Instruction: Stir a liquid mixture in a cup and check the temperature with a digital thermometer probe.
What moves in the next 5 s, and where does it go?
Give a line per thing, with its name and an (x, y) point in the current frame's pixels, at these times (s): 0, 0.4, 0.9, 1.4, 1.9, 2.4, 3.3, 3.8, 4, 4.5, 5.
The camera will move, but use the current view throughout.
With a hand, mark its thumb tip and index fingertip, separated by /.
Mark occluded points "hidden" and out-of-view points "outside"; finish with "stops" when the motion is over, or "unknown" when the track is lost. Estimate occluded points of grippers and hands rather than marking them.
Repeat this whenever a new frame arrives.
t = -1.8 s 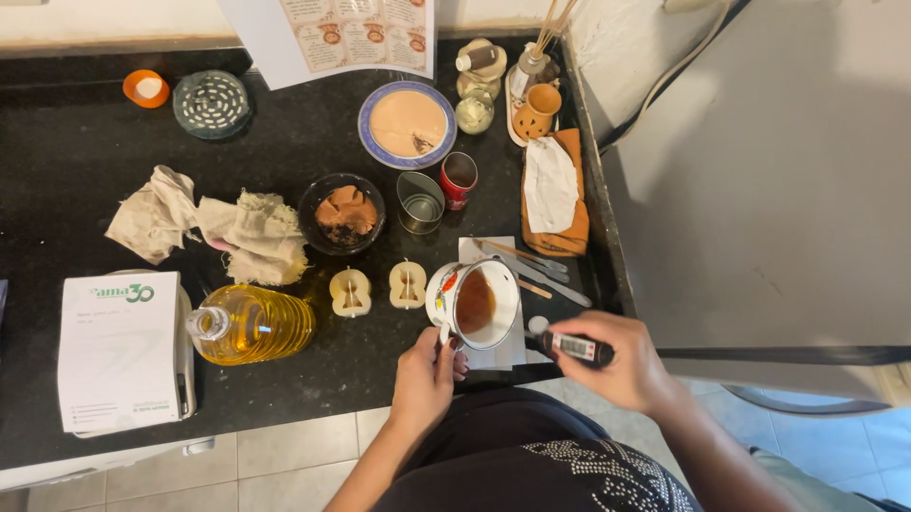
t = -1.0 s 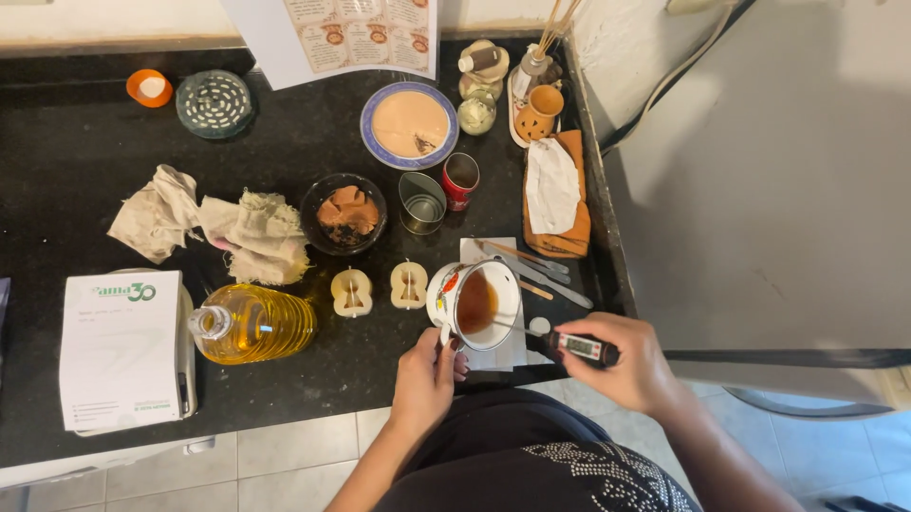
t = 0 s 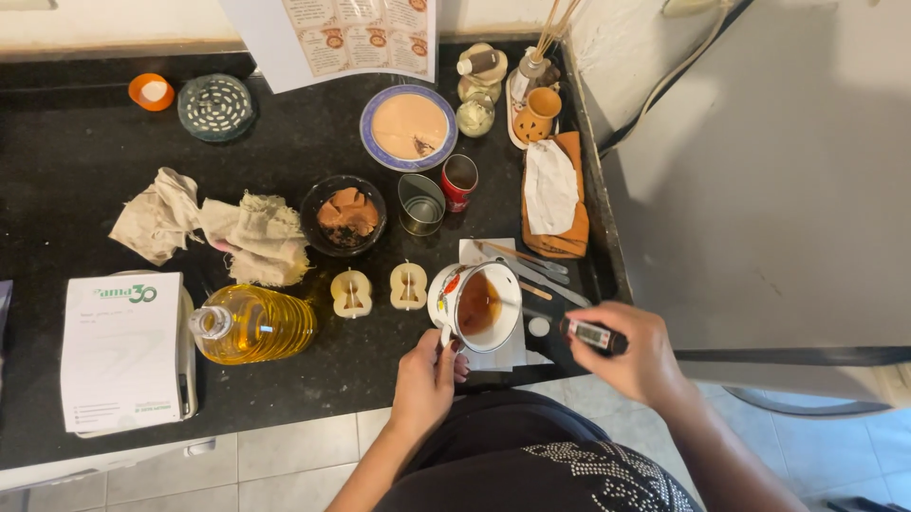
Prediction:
digital probe thermometer: (588, 333) (579, 346) (586, 339) (592, 333) (571, 324) (560, 312) (534, 296) (539, 305) stops
white bottle cap: (538, 327) (538, 327) (538, 327) (538, 327) (538, 327) (538, 327) (339, 325) (183, 324) (188, 319) (189, 321) (181, 328)
left hand: (456, 344)/(459, 344) (455, 342)/(459, 344) (456, 340)/(459, 343) (457, 342)/(462, 341) (458, 335)/(470, 340) (489, 390)/(491, 384) (532, 392)/(540, 383) (180, 333)/(169, 311) (198, 333)/(192, 303) (207, 338)/(127, 292) (209, 334)/(124, 300)
right hand: (574, 341)/(568, 315) (567, 357)/(561, 332) (573, 346)/(566, 323) (577, 345)/(573, 317) (563, 333)/(562, 312) (551, 328)/(550, 311) (527, 313)/(523, 291) (530, 321)/(531, 297) stops

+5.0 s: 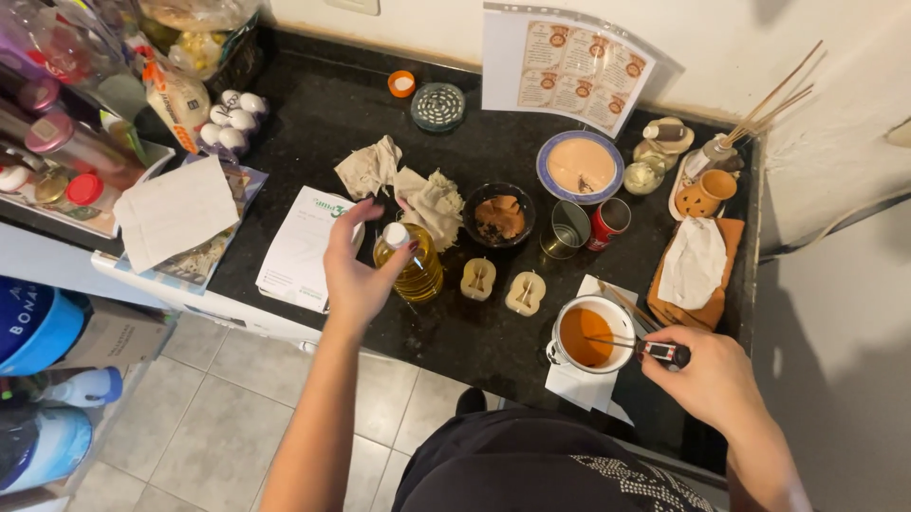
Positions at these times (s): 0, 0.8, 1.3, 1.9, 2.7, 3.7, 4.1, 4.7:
white enamel cup: (594, 334) (594, 334) (594, 334) (594, 334) (594, 334) (592, 320) (570, 304) (570, 306)
digital probe thermometer: (656, 350) (660, 352) (659, 345) (657, 360) (650, 343) (674, 389) (674, 370) (664, 389)
plastic bottle of yellow oil: (410, 262) (413, 259) (406, 252) (443, 139) (493, 118) stops
white bottle cap: (396, 235) (395, 240) (395, 236) (423, 104) (497, 71) stops
left hand: (407, 247)/(377, 202) (408, 235)/(383, 231) (430, 246)/(376, 226) (472, 141)/(403, 90) (491, 147)/(443, 106) (560, 347)/(562, 352) (542, 335)/(544, 336) (541, 335)/(541, 336)
right hand: (641, 360)/(649, 342) (644, 361)/(652, 344) (647, 353)/(654, 332) (639, 363)/(650, 345) (646, 344)/(656, 328) (658, 388)/(660, 362) (661, 371)/(663, 343) (647, 387)/(650, 359)

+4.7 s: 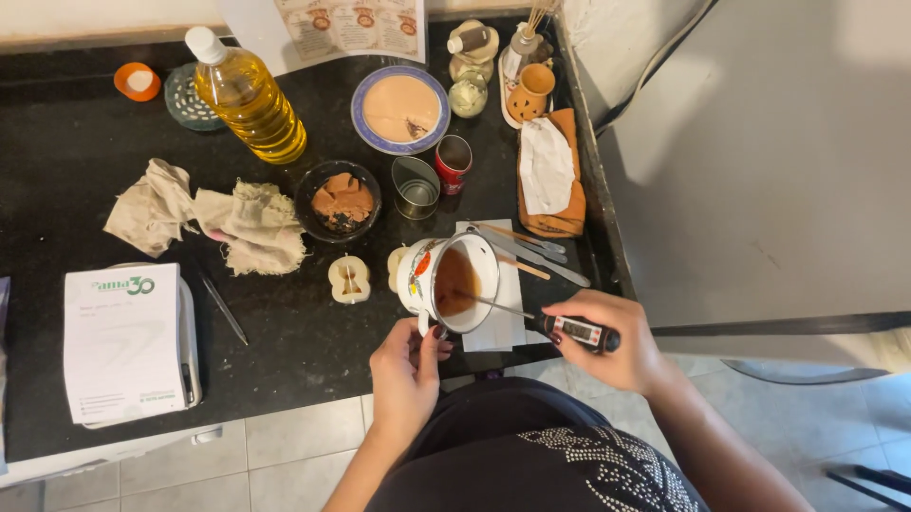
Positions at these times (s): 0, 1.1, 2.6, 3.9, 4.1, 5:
white enamel cup: (451, 282) (450, 280) (342, 296) (431, 275) (437, 270) (446, 274)
digital probe thermometer: (572, 329) (577, 300) (438, 251) (540, 288) (550, 295) (558, 305)
left hand: (435, 329)/(437, 327) (429, 330)/(435, 330) (326, 361)/(334, 354) (411, 327)/(422, 324) (415, 322)/(425, 319) (422, 322)/(433, 322)
right hand: (557, 332)/(549, 305) (564, 313)/(551, 285) (425, 278)/(403, 256) (524, 309)/(512, 279) (536, 311)/(524, 282) (543, 319)/(533, 291)

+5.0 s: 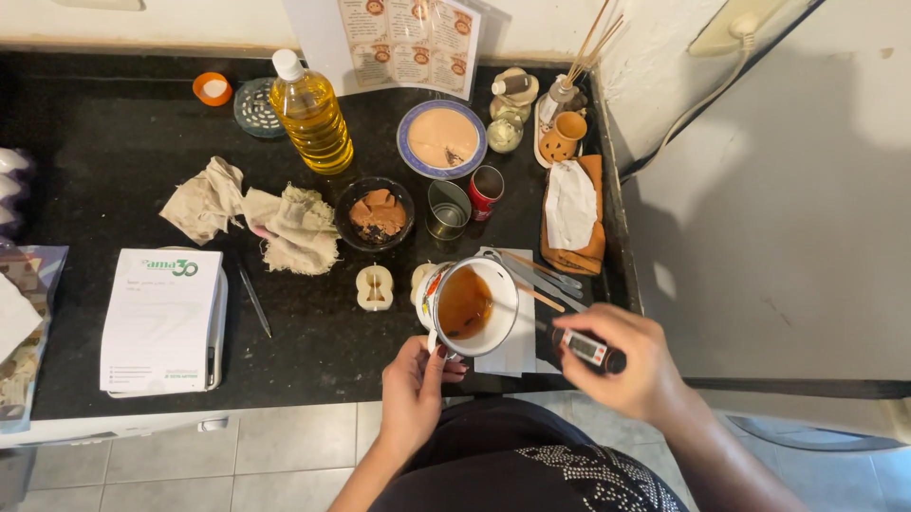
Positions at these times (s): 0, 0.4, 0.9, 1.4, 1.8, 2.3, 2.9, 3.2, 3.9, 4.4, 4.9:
white enamel cup: (470, 304) (469, 306) (464, 304) (464, 305) (433, 321) (445, 327) (478, 344) (478, 341) (474, 343) (505, 356) (596, 363)
digital probe thermometer: (581, 346) (580, 351) (583, 342) (557, 337) (527, 330) (542, 322) (550, 326) (562, 323) (586, 311) (628, 356) (699, 410)
left hand: (442, 347)/(452, 349) (441, 348)/(452, 350) (435, 349)/(446, 350) (431, 350)/(443, 351) (401, 369)/(416, 373) (404, 375)/(422, 379) (432, 388)/(449, 398) (435, 386)/(448, 398) (435, 385)/(450, 393) (462, 389)/(470, 399) (546, 386)/(550, 392)
right hand: (564, 358)/(557, 329) (565, 357)/(556, 326) (569, 354)/(557, 321) (545, 344)/(544, 315) (502, 345)/(504, 327) (510, 336)/(513, 321) (541, 340)/(539, 325) (552, 330)/(546, 322) (560, 329)/(557, 322) (608, 370)/(601, 359) (691, 416)/(683, 391)

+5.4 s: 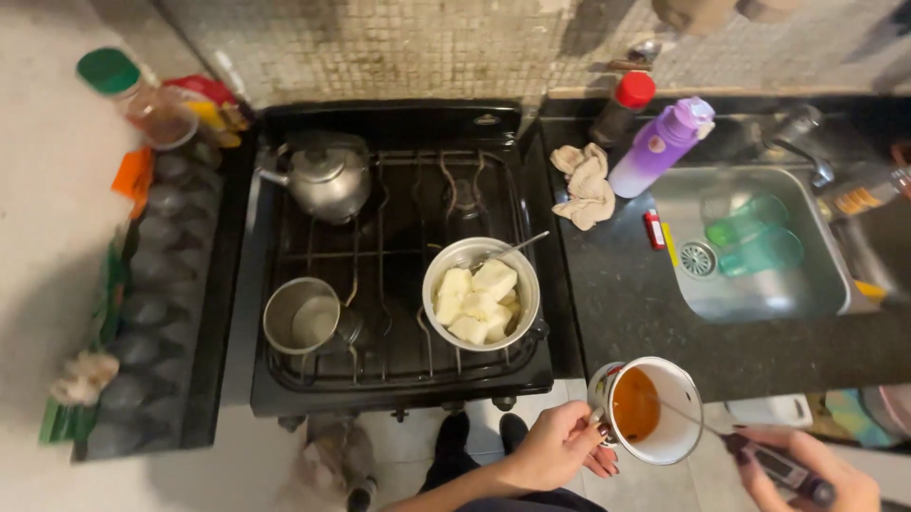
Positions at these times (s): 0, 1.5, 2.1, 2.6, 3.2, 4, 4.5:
white enamel cup: (649, 410) (538, 387) (553, 379) (546, 372) (533, 343) (534, 331) (544, 328)
digital probe thermometer: (772, 464) (630, 425) (647, 419) (651, 393) (630, 384) (633, 405) (659, 382)
left hand: (602, 428)/(599, 437) (501, 423)/(511, 426) (516, 414)/(526, 416) (508, 406)/(518, 412) (500, 379)/(510, 379) (504, 369)/(512, 369) (515, 371)/(523, 372)
right hand: (747, 462)/(749, 441) (617, 425)/(614, 407) (634, 425)/(631, 400) (633, 400)/(632, 383) (620, 387)/(616, 367) (620, 405)/(621, 378) (644, 380)/(640, 358)

